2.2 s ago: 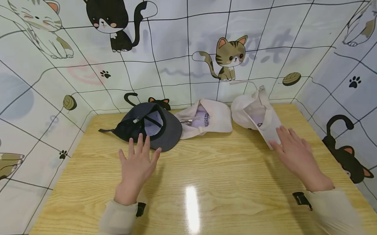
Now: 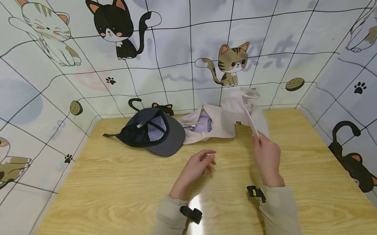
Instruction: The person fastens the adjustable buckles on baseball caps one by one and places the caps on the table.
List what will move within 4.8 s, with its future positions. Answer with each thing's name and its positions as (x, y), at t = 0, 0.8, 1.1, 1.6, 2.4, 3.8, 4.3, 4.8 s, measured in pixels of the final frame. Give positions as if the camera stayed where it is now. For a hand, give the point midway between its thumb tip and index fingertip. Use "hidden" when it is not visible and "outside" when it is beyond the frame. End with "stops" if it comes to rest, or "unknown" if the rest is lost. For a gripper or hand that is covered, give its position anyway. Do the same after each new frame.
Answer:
white baseball cap: (244, 112) (196, 119) (188, 118) (197, 126) (211, 126) (191, 147) (192, 148) (199, 140)
left hand: (217, 154) (212, 142) (206, 146) (195, 149) (194, 145) unknown
right hand: (256, 137) (211, 145) (201, 151) (200, 153) (239, 135) (224, 149) (224, 148) (231, 143)

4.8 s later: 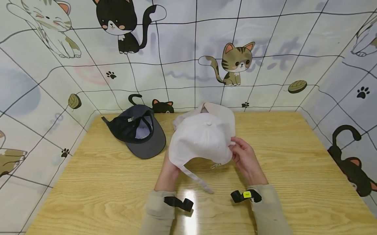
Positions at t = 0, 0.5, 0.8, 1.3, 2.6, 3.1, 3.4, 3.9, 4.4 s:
white baseball cap: (201, 139) (201, 139) (205, 137) (201, 131) (195, 132) (196, 132) (194, 131) (187, 126) (186, 125)
left hand: (181, 144) (178, 137) (179, 133) (183, 134) (215, 148) (215, 150) (214, 148) (205, 140) (200, 138)
right hand: (232, 144) (231, 142) (235, 134) (231, 131) (220, 134) (227, 133) (226, 134) (223, 139) (207, 147)

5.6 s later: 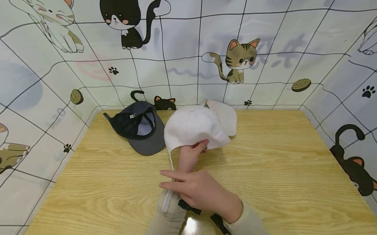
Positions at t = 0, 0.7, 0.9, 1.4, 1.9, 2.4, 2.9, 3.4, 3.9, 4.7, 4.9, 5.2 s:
white baseball cap: (195, 127) (194, 127) (194, 126) (200, 122) (202, 122) (198, 118) (200, 118) (201, 119) (199, 120) (204, 120) (207, 120) (212, 122)
left hand: (208, 139) (208, 139) (208, 141) (213, 140) (215, 143) (201, 131) (205, 133) (211, 138) (205, 134) (218, 150) (225, 158) (229, 166)
right hand: (172, 188) (190, 175) (201, 166) (218, 151) (216, 148) (213, 148) (213, 142) (218, 140) (216, 141) (224, 137) (229, 135) (231, 137)

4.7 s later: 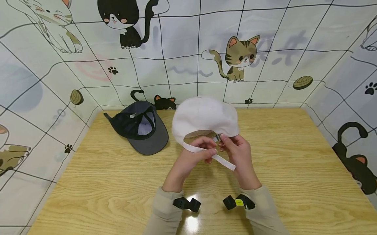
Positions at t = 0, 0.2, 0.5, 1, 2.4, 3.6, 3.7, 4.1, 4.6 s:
white baseball cap: (204, 119) (207, 119) (212, 121) (210, 121) (201, 117) (200, 118) stops
left hand: (218, 149) (225, 157) (229, 166) (226, 165) (205, 137) (214, 141) (215, 141) (213, 139) (211, 139)

